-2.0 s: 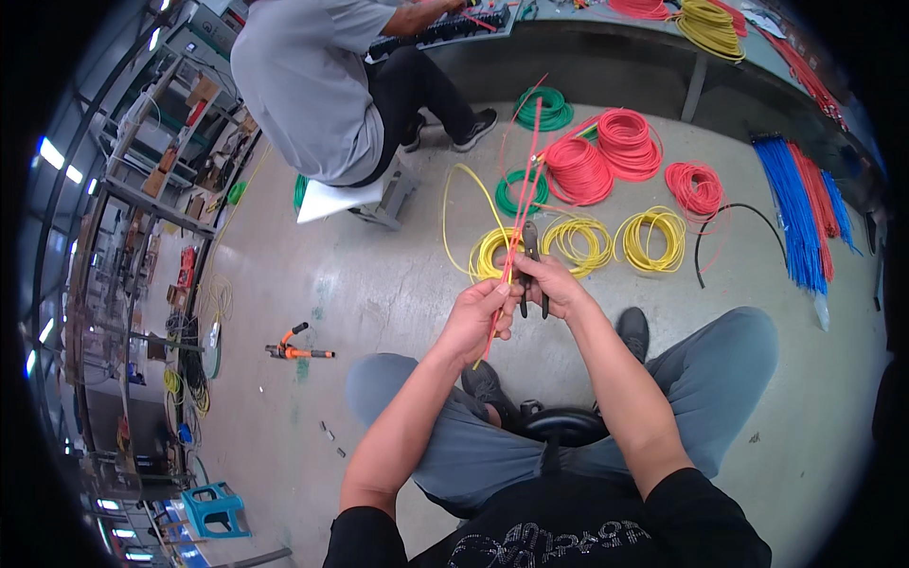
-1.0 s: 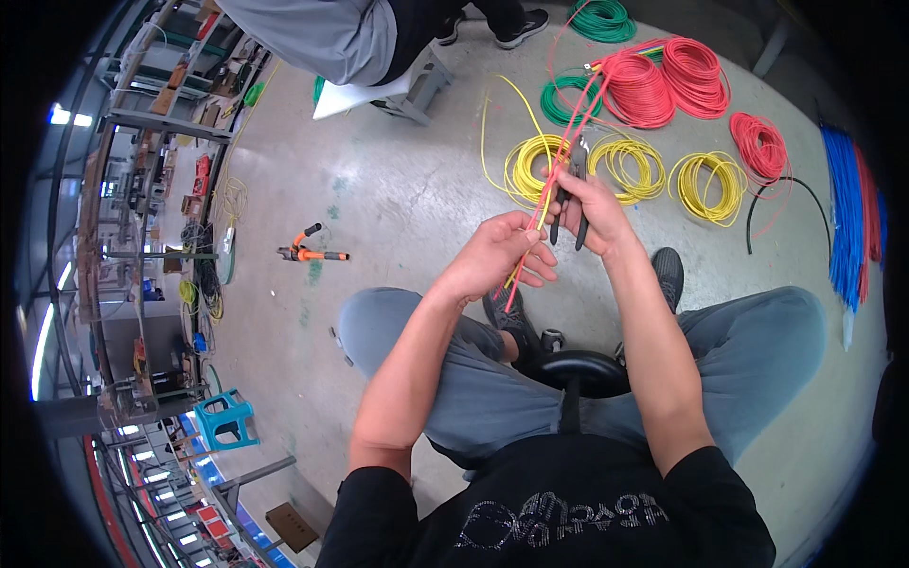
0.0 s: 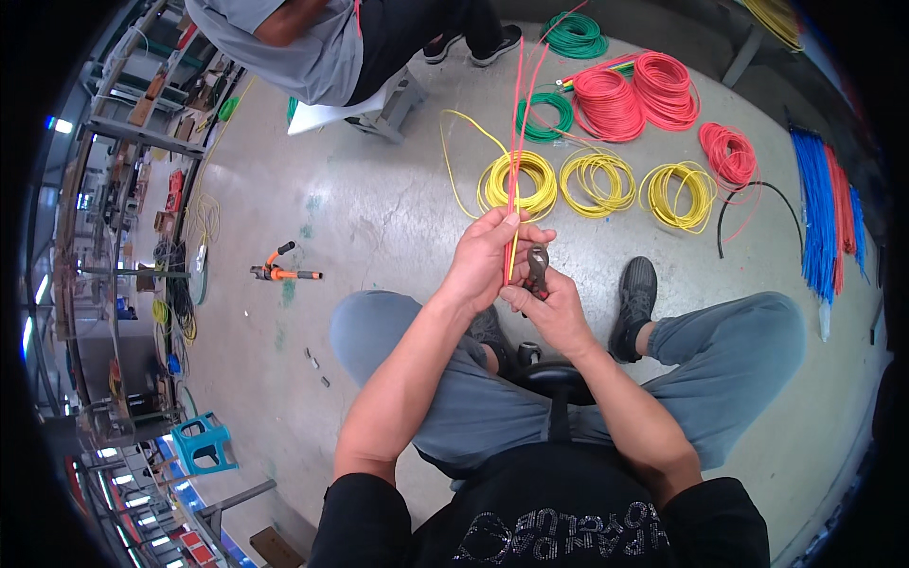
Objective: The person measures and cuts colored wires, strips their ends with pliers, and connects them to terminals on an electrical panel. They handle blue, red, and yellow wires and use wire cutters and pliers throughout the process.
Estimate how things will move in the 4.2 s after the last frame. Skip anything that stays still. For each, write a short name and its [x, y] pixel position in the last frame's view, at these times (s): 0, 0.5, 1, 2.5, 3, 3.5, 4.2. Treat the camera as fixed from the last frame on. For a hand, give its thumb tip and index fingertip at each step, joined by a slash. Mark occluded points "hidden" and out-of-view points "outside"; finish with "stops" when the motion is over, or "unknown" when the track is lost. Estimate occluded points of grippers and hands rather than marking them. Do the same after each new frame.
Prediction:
black-handled cutting pliers: [537, 275] [537, 269] [533, 282] [560, 300] [559, 310] [557, 319] [557, 319]
yellow wire: [510, 177] [511, 179] [532, 203] [491, 181] [469, 184] [497, 264] [504, 251]
short red wire piece: [513, 163] [517, 161] [466, 199] [448, 299] stops
short red wire piece: [518, 163] [521, 161] [470, 198] [509, 274] stops
left hand: [514, 213]/[527, 214] [516, 216]/[528, 219] [488, 237]/[501, 236] [501, 258]/[506, 260] [481, 305]/[487, 312] [481, 503]/[491, 511] [479, 451]/[490, 453]
right hand: [505, 290]/[509, 283] [511, 282]/[514, 286] [513, 285]/[516, 292] [547, 295]/[554, 295] [474, 187]/[466, 198] [495, 128]/[489, 131] [496, 133]/[487, 143]

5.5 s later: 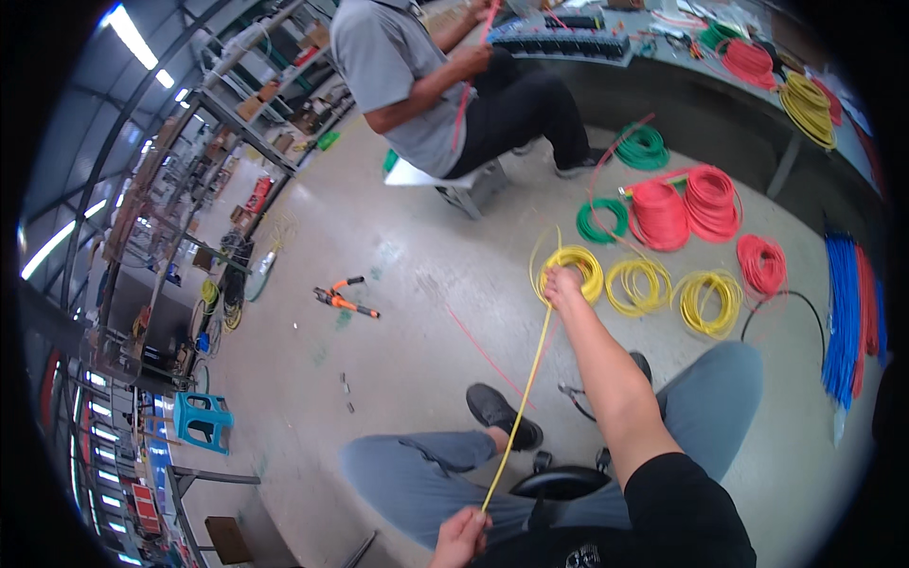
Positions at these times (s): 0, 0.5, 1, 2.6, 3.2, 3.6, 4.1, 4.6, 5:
yellow wire: [541, 341] [512, 345] [497, 299] [525, 320] [446, 298] [421, 303] [424, 307] [434, 305] [439, 304]
short red wire piece: [547, 348] [547, 348] [553, 335] [528, 326] [497, 357] [494, 367] [492, 367] [483, 357] [480, 355]
left hand: [482, 515]/[489, 526] [449, 439]/[462, 453] [442, 344]/[448, 354] [472, 380]/[476, 393] [404, 335]/[404, 344] [392, 332]/[393, 340] [395, 338]/[395, 346] stops
right hand: [552, 263]/[545, 267] [563, 267]/[551, 280] [541, 401]/[545, 398] [511, 347]/[511, 348] [522, 379]/[525, 375] [520, 383]/[526, 380] [546, 414]/[542, 399] [545, 407]/[533, 403] [533, 406]/[535, 405]

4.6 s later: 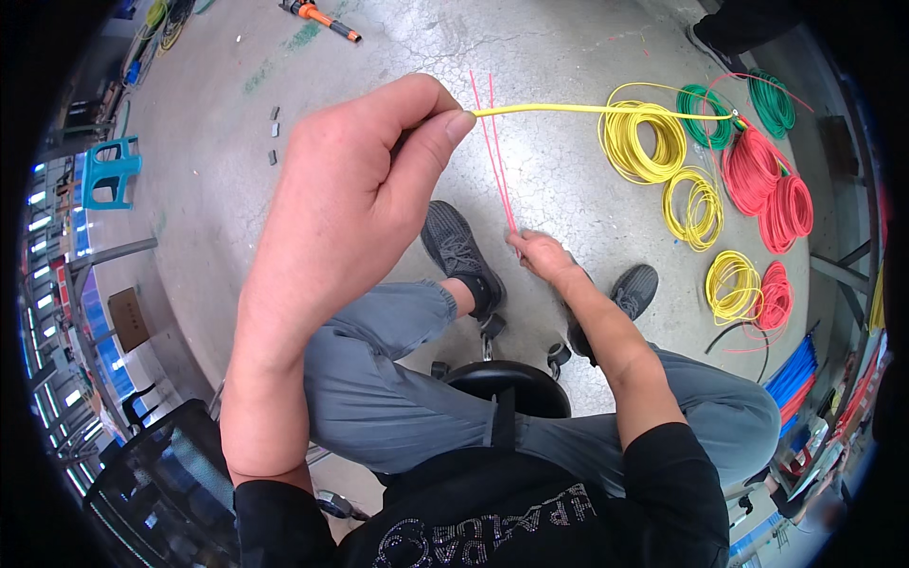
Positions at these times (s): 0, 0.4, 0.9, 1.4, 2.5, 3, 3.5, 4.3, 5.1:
yellow wire: [604, 109] [609, 114] [613, 115] [624, 129] [675, 136] [644, 152] [647, 100] [713, 196] [673, 196]
short red wire piece: [500, 156] [500, 156] [500, 156] [500, 156] [500, 156] [490, 148] [501, 166] [719, 235] [700, 224]
left hand: [458, 127]/[442, 141] [463, 131]/[446, 143] [463, 133]/[447, 145] [470, 152]/[460, 174] [492, 184]/[480, 201] [462, 208]/[452, 213] [459, 182]/[456, 191] [581, 254]/[569, 259] [524, 272]/[512, 283]
right hand: [527, 257]/[516, 244] [517, 250]/[518, 248] [519, 255]/[520, 244] [514, 232]/[523, 235] [505, 224]/[509, 224] [479, 212]/[489, 212] [472, 207]/[472, 208] [607, 237]/[605, 219] [574, 230]/[556, 212]

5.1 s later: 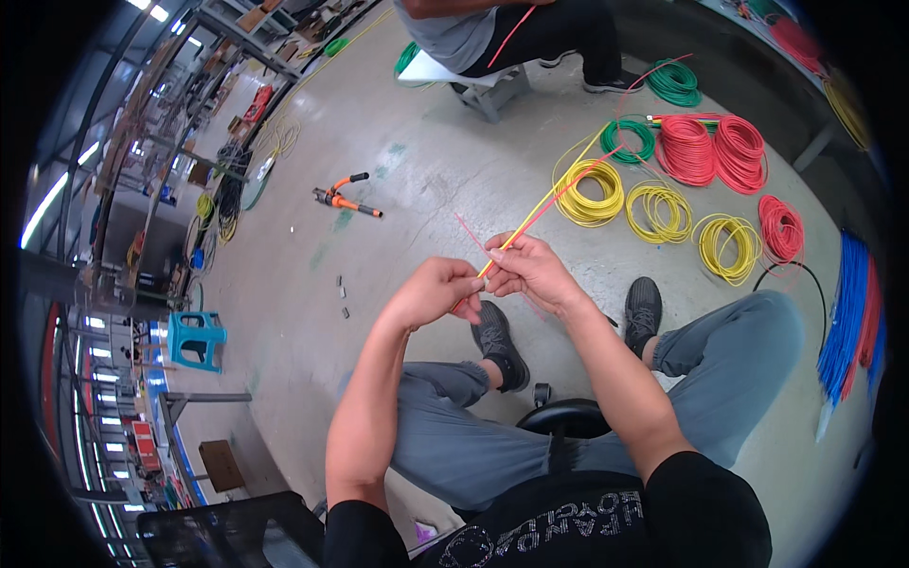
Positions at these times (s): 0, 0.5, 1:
yellow wire: [543, 200] [521, 208] [544, 156]
short red wire piece: [554, 200] [498, 239] hidden
left hand: [481, 282]/[482, 295] [411, 338]/[411, 350] [501, 191]/[496, 191]
right hand: [498, 249]/[491, 249] [514, 198]/[516, 211] [458, 230]/[456, 238]

